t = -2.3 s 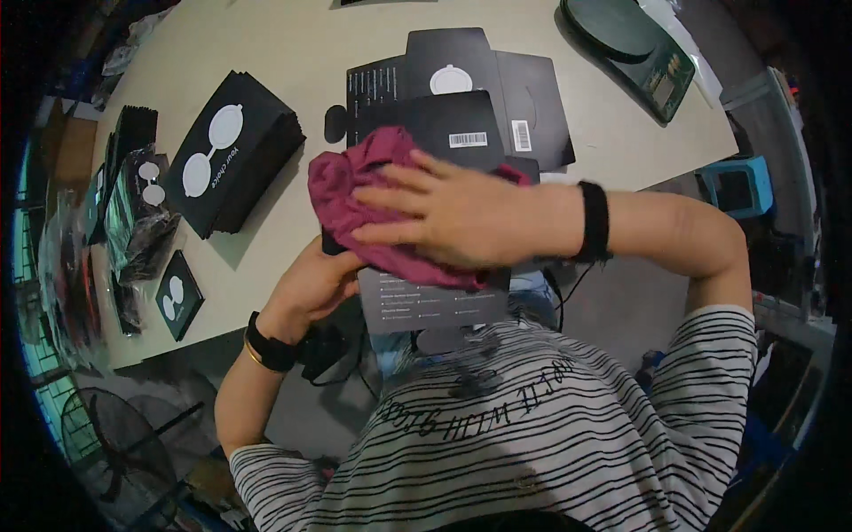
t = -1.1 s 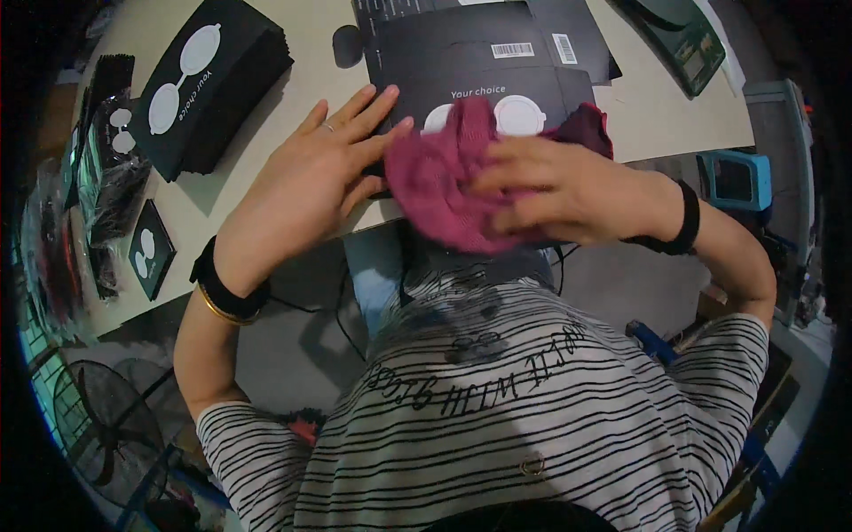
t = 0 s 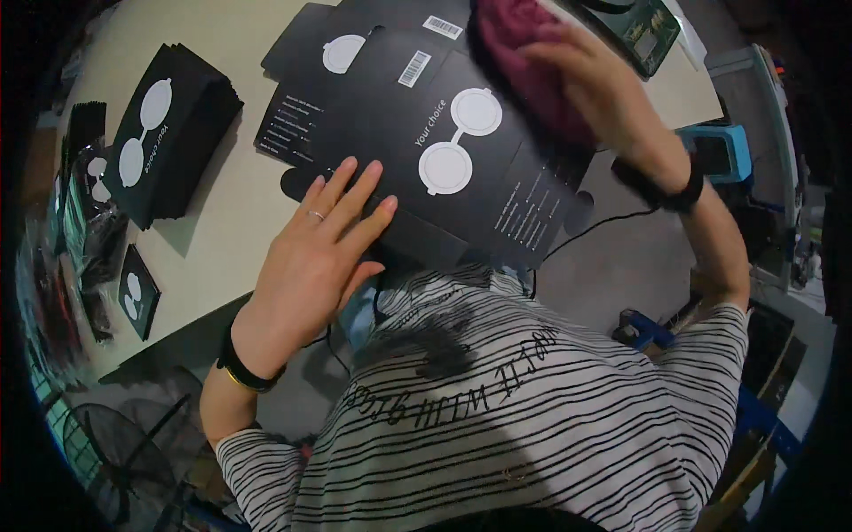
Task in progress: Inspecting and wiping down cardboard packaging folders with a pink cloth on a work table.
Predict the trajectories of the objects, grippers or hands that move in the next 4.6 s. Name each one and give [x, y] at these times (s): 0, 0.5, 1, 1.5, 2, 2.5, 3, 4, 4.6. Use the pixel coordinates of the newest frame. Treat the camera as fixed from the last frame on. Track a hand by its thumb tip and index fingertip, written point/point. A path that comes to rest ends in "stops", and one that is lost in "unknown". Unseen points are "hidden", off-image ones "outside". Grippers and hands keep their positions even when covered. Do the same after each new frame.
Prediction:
pink cloth: [530, 64] [541, 64] [639, 55] [362, 88] [439, 20] [406, 1] outside [503, 6] [528, 23]
unfolded black cardboard folder: [455, 140] [442, 131] [415, 88] [402, 193] [422, 161] [422, 162] [71, 180] [363, 187] [326, 223]
unfolded black cardboard folder: [333, 60] [333, 60] [333, 60] [333, 60] [333, 60] [333, 60] [333, 60] [333, 60] [332, 86]
left hand: [368, 266]/[395, 202] [362, 254]/[390, 189] [356, 176]/[386, 122] [322, 154]/[315, 122] [377, 198]/[337, 129] [381, 193]/[343, 116] [178, 286]/[161, 240] [386, 323]/[388, 219] [342, 321]/[348, 280]
right hand: [560, 88]/[523, 57] [582, 115]/[559, 95] [695, 71]/[681, 31] [477, 193]/[418, 116] [484, 76]/[433, 37] [480, 10]/outside unknown

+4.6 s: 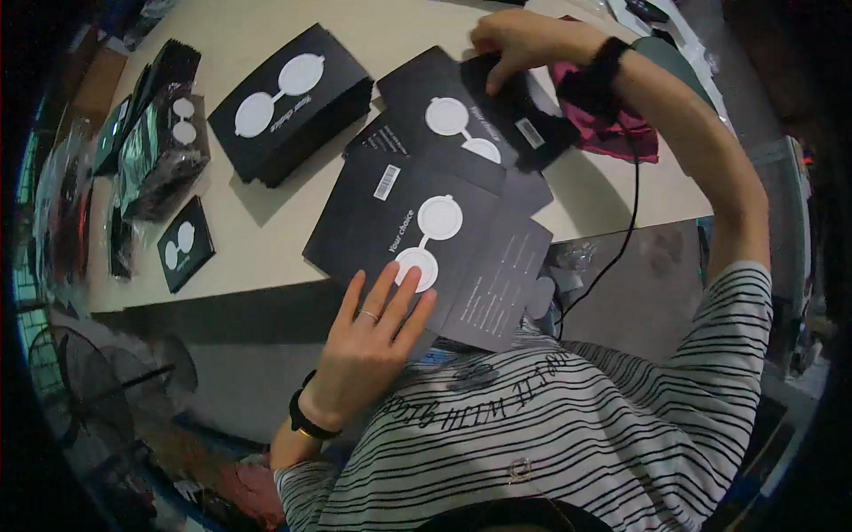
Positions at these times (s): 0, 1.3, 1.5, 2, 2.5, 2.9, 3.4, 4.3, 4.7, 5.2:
pink cloth: [606, 120] [578, 106] [498, 179] [465, 113] [470, 87] [538, 67] [421, 189] [565, 139] [540, 195] [759, 145]
unfolded black cardboard folder: [426, 242] [529, 270] [529, 270] [529, 270] [529, 270] [529, 270] [529, 270] [529, 270] hidden hidden
unfolded black cardboard folder: [463, 133] [474, 183] [409, 159] [451, 197] [469, 197] [503, 198] [520, 141] [470, 180] [463, 180] [453, 185]
left hand: [406, 330]/[423, 296] [457, 302]/[460, 260] [465, 312]/[470, 266] [469, 312]/[476, 266] [469, 317]/[478, 270] [470, 317]/[481, 272] [457, 322]/[468, 285] [449, 303]/[456, 259] [429, 297]/[446, 264] [424, 294]/[442, 261]
right hand: [493, 84]/[479, 54] [617, 63]/[593, 32] [463, 272]/[417, 229] [446, 148]/[412, 117] [447, 165]/[394, 124] [552, 63]/[527, 33] [446, 228]/[392, 207] [610, 138]/[592, 103] [561, 246]/[536, 217] [784, 153]/[781, 133]

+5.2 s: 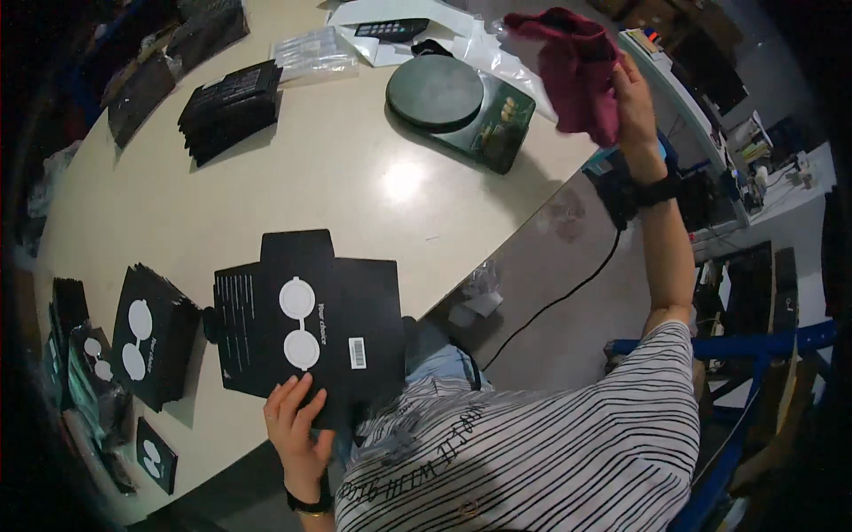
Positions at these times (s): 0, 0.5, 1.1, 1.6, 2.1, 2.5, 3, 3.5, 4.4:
pink cloth: [579, 73] [530, 115] [534, 124] stops
unfolded black cardboard folder: hidden hidden hidden [399, 424] [208, 275] [334, 214] [267, 203] stops
unfolded black cardboard folder: [301, 323] [312, 321] [321, 325] [314, 388] [241, 355] [301, 363] [295, 375] [279, 375] [286, 368]
left hand: [328, 425]/[323, 395] [331, 426]/[328, 393] [322, 431]/[321, 428] [281, 473]/[274, 468] [236, 477]/[220, 474] [255, 431]/[245, 413] [266, 432]/[251, 414] [271, 431]/[237, 402] [272, 436]/[234, 410]
right hand: [610, 61]/[597, 41] [529, 136]/[526, 100] [431, 314]/[388, 315] [429, 347]/[391, 348] [326, 319]/[319, 310] [329, 134]/[340, 140] [393, 372]/[331, 359] [380, 372]/[336, 370] [374, 379]/[343, 371]

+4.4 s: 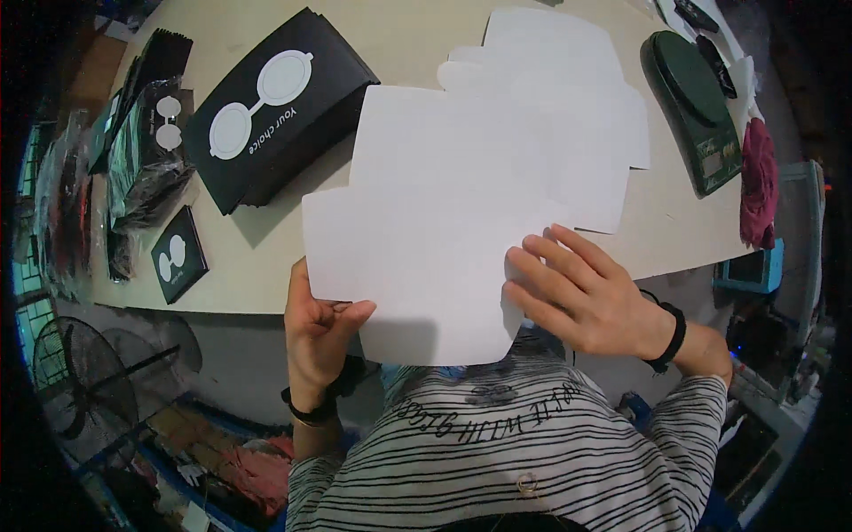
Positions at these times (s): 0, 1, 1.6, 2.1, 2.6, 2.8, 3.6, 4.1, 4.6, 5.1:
unfolded black cardboard folder: [433, 233] [540, 190] [524, 173] [524, 173] [524, 173] [524, 173] [524, 173] [599, 270] [557, 179] [546, 194]
folded black envelope with glasses logo: [177, 254] [177, 254] [188, 249] [287, 311] [505, 323] [475, 316] [469, 298] [307, 256] [284, 247] [301, 240]
left hand: [370, 305]/[334, 249] [293, 308]/[252, 253] [205, 290]/[170, 220] [306, 352]/[228, 290] [469, 379]/[496, 288] [446, 372]/[431, 268] [437, 355]/[383, 238] [343, 360]/[221, 241] [269, 313]/[285, 223] [281, 352]/[314, 220]
right hand: [548, 308]/[527, 282] [684, 233]/[670, 215] [659, 216]/[639, 189] [600, 355]/[579, 291] [579, 308]/[547, 271] [552, 305]/[520, 266] [581, 308]/[561, 241] [726, 283]/[720, 243] [608, 72]/[602, 72] [634, 129]/[636, 83]

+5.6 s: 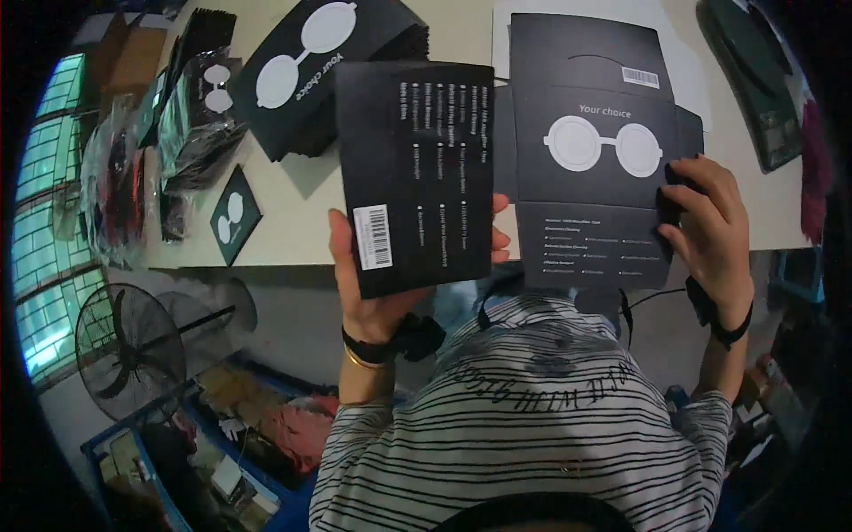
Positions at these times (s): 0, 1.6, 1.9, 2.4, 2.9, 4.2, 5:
unfolded black cardboard folder: [602, 146] [599, 146] [601, 145] [599, 143] [603, 145] [580, 142] [746, 87]
folded black envelope with glasses logo: [415, 176] [423, 250] [423, 253] [419, 257] [422, 249] [421, 247] [415, 242]
left hand: [301, 215]/[466, 176] [371, 183]/[447, 141] [371, 177]/[456, 140] [373, 184]/[455, 150] [368, 185]/[455, 141] [483, 336]/[387, 160] [388, 232]/[392, 147]
right hand: [670, 228]/[676, 188] [671, 222]/[679, 186] [675, 221]/[680, 188] [674, 222]/[679, 186] [679, 221]/[681, 189] [672, 208]/[668, 185] [815, 232]/[810, 208]

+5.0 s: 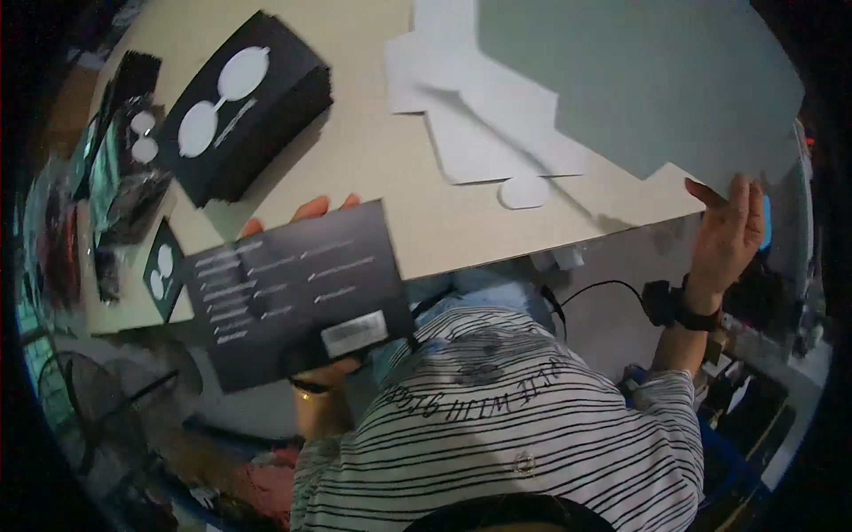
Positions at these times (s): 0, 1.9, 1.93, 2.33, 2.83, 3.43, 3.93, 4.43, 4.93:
unfolded black cardboard folder: [639, 73] [486, 141] [482, 141] [500, 144] [505, 140] [486, 140] [486, 139] [501, 139] [502, 141]
left hand: [265, 285]/[275, 200] [347, 358]/[246, 211] [347, 365]/[246, 217] unknown
right hand: [742, 194]/[731, 173] [560, 272]/[587, 251] [558, 273]/[585, 252] [574, 274]/[596, 249] [574, 272]/[597, 246] [561, 271]/[588, 250] [560, 271]/[581, 248] [568, 270]/[589, 243] [569, 269]/[589, 242]

